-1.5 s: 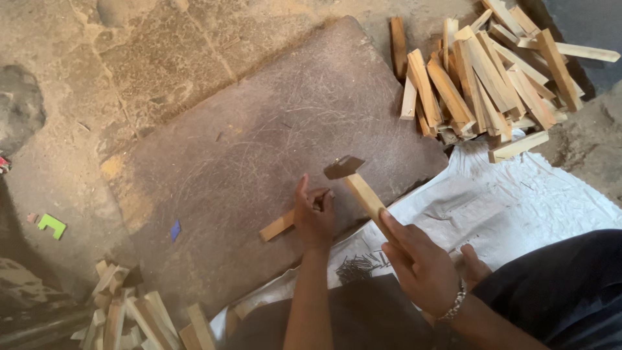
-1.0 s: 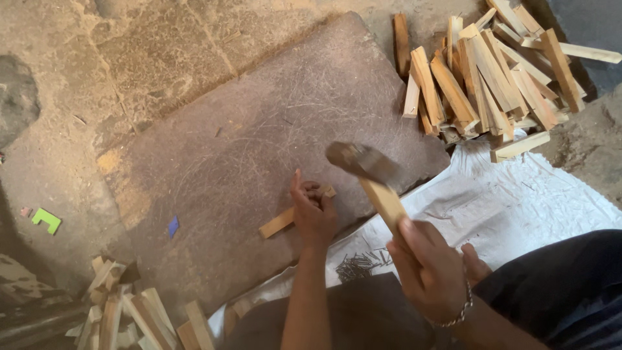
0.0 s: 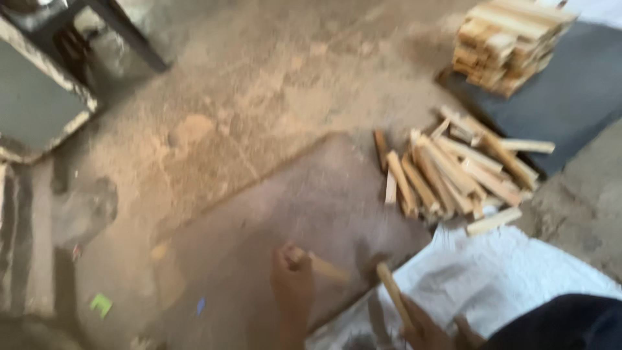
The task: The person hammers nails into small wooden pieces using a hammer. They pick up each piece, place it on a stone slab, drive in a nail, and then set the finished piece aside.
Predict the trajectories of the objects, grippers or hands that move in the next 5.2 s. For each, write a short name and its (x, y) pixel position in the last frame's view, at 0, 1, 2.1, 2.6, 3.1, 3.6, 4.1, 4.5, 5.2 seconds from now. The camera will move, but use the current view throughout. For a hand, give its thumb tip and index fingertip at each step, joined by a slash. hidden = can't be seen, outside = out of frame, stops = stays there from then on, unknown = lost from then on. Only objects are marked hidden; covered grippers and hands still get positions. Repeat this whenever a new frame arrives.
hammer with wooden handle: (393, 294) (368, 279) (397, 294) (396, 291) (395, 291) (373, 270) (355, 261) (356, 268) (396, 295)
golden-brown wooden stick: (321, 266) (304, 277) (304, 277) (304, 277) (304, 277) (304, 277) (304, 277) (304, 277) (319, 268)
small metal nail: hidden hidden (358, 309) (328, 255) (328, 255) (329, 257) (330, 259) hidden hidden
left hand: (303, 257)/(294, 251) (396, 342)/(395, 337) (361, 310)/(359, 302) (328, 258)/(326, 253) (327, 256)/(327, 253) (331, 257)/(321, 245) (333, 260)/(312, 241) (328, 263)/(306, 240) (315, 276)/(314, 272)
right hand: (397, 314)/(401, 282) (384, 316)/(381, 279) (398, 317)/(399, 285) (396, 314)/(400, 284) (396, 314)/(399, 285) (385, 308)/(384, 272) (371, 295)/(364, 263) (372, 301)/(364, 270) (397, 320)/(399, 294)

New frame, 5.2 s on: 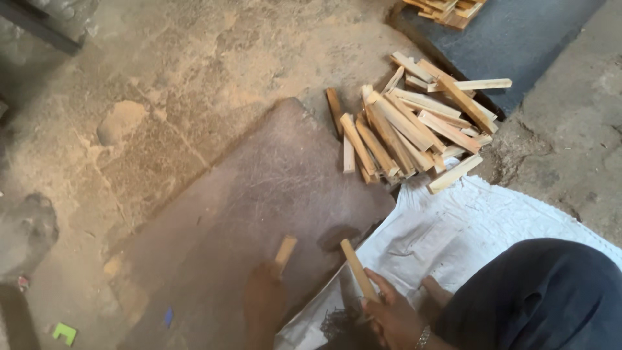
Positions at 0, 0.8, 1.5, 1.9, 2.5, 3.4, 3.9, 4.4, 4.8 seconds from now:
hammer with wooden handle: (362, 277) (377, 275) (364, 268) (369, 279) (363, 282) (321, 247) (364, 268) stops
golden-brown wooden stick: (280, 261) (387, 133) stops
pale wooden stick with brown streak: hidden hidden outside (180, 338) (271, 274) (252, 277) stops
left hand: (276, 270)/(275, 266) (264, 302)/(253, 297) outside outside (271, 291)/(244, 288) (365, 316)/(363, 304) (355, 309)/(355, 306) (332, 294)/(332, 281) (294, 274)/(293, 269)
right hand: (364, 305)/(366, 275) (386, 301)/(378, 260) (367, 288)/(366, 259) (367, 297)/(371, 268) (361, 299)/(365, 271) (341, 282)/(333, 251) (371, 295)/(370, 261) (370, 291)/(370, 257) (367, 292)/(367, 259)

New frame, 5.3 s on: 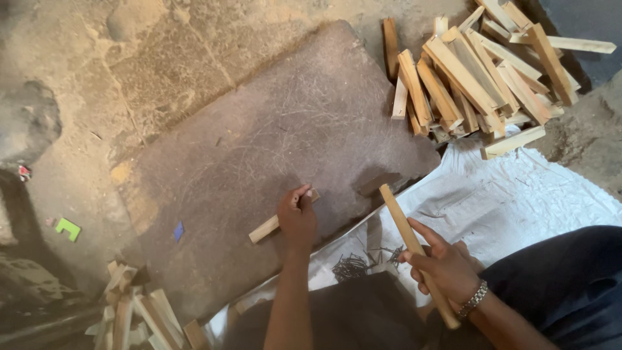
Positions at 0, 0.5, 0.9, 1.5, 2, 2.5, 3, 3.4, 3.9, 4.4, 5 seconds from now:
hammer with wooden handle: (405, 231) (404, 234) (404, 235) (413, 242) (409, 240) (408, 241) (407, 239) (407, 238) (408, 240) (408, 239) (362, 211)
small metal nail: hidden hidden hidden hidden hidden (357, 251) (364, 255) (351, 242) (310, 192) (313, 194) (316, 197)
left hand: (307, 193)/(308, 187) (308, 193)/(308, 189) (296, 187)/(294, 181) (366, 278)/(357, 264) (357, 253)/(357, 250) (358, 254)/(356, 241) (355, 260)/(360, 252) (350, 248)/(350, 241) (309, 195)/(308, 187) (311, 197)/(312, 189) (317, 199)/(293, 179)
right hand: (407, 254)/(412, 223) (403, 257)/(410, 225) (405, 258)/(407, 227) (412, 264)/(412, 228) (410, 262)/(409, 227) (406, 260)/(409, 226) (407, 260)/(409, 225) (407, 261)/(409, 227) (416, 255)/(410, 228) (410, 262)/(411, 229) (382, 260)/(380, 222)

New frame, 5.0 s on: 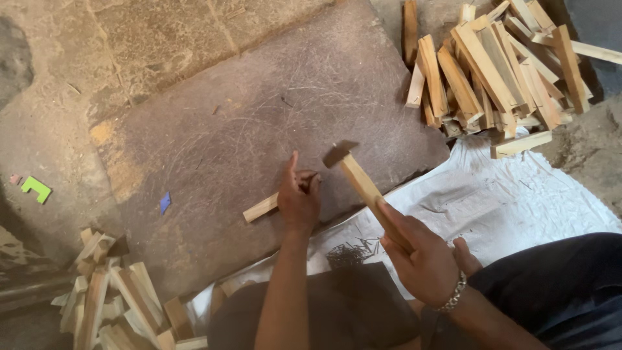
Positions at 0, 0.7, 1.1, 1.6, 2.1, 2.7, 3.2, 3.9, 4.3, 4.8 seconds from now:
hammer with wooden handle: (369, 192) (347, 197) (374, 205) (388, 212) (404, 219) (405, 221) (401, 221) (387, 210) (407, 221) (407, 219)
pale wooden stick with brown streak: (277, 201) (277, 201) (277, 201) (280, 197) (297, 189) (290, 205) (297, 191) stops
small metal nail: hidden hidden hidden hidden hidden hidden hidden hidden (358, 225) (348, 206)
left hand: (318, 178)/(295, 155) (319, 181)/(288, 154) (315, 175)/(288, 155) (315, 177)/(297, 157) (288, 173)/(276, 173) (307, 208)/(296, 193) (369, 257)/(367, 240) (371, 243)/(369, 244) (359, 226)/(359, 221) (349, 205)/(347, 201)
right hand: (385, 243)/(388, 204) (364, 232)/(357, 196) (373, 240)/(381, 215) (396, 257)/(402, 218) (396, 242)/(401, 210) (403, 253)/(410, 215) (399, 257)/(408, 217) (390, 245)/(394, 205) (401, 247)/(411, 213) (402, 245)/(410, 212)

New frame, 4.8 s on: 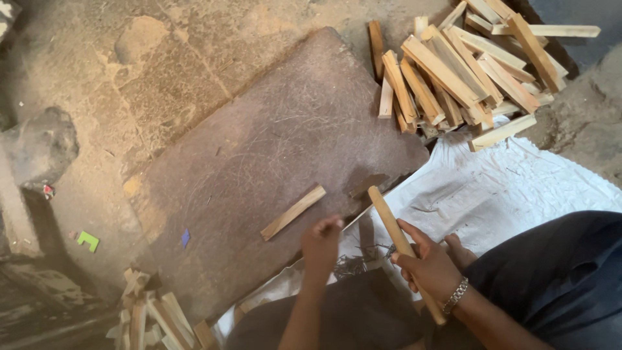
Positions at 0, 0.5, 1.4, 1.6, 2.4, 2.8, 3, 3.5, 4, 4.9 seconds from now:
hammer with wooden handle: (395, 230) (393, 229) (341, 195) (338, 196) (375, 227) (389, 237) (388, 240) (378, 239) (409, 228) (410, 215)
pale wooden stick with brown streak: (294, 213) (294, 213) (294, 213) (294, 213) (288, 214) (309, 207) (347, 177) hidden hidden hidden
small metal nail: (340, 224) (318, 186) (318, 187) (317, 189) hidden hidden hidden hidden hidden hidden
left hand: (340, 222)/(339, 219) (316, 188)/(316, 183) (319, 190)/(294, 171) (319, 191)/(293, 171) (311, 195)/(290, 174) (305, 219)/(294, 214) (349, 174)/(354, 180) (357, 197)/(337, 181) outside outside
right hand: (391, 256)/(399, 223) (390, 255)/(398, 224) (362, 239)/(357, 207) (359, 234)/(349, 200) (376, 262)/(386, 224) (383, 260)/(380, 243) (391, 255)/(383, 241) (407, 247)/(396, 240) (400, 245)/(393, 243) (433, 233)/(423, 220)

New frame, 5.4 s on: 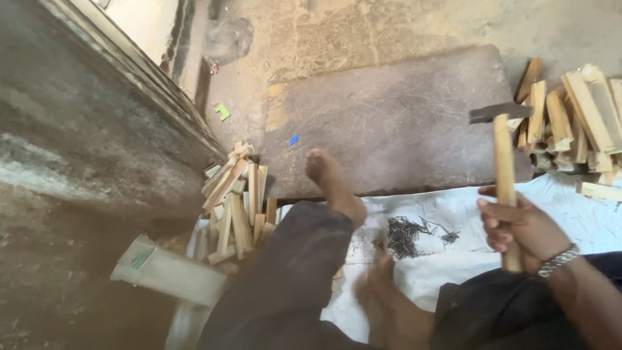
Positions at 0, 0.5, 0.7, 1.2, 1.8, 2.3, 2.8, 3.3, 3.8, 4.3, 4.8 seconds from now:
hammer with wooden handle: (505, 175) (470, 193) (466, 195) (462, 193) (458, 199) (450, 205) (451, 202) (451, 221) (449, 201) (449, 193) (436, 198)
plain light wooden stick: hidden hidden hidden (262, 147) (341, 135) (365, 149) (367, 148) (371, 176) (369, 164) stops
left hand: (345, 229)/(321, 204) (361, 193)/(327, 152) (362, 192)/(329, 147) (255, 148)/(262, 142) (329, 128)/(349, 137) (361, 142)/(380, 142) (367, 148)/(385, 141) (371, 167)/(377, 176) (367, 168)/(376, 157) (404, 229)/(406, 223) (405, 229)/(406, 228)
right hand: (483, 203)/(478, 197) (457, 215)/(457, 213) (453, 215)/(451, 216) (450, 215)/(444, 215) (453, 219)/(445, 221) (440, 228)/(433, 230) (440, 225)/(434, 228) (434, 237)/(433, 234) (445, 218)/(433, 220) (434, 213)/(444, 211) (430, 221)/(439, 214)

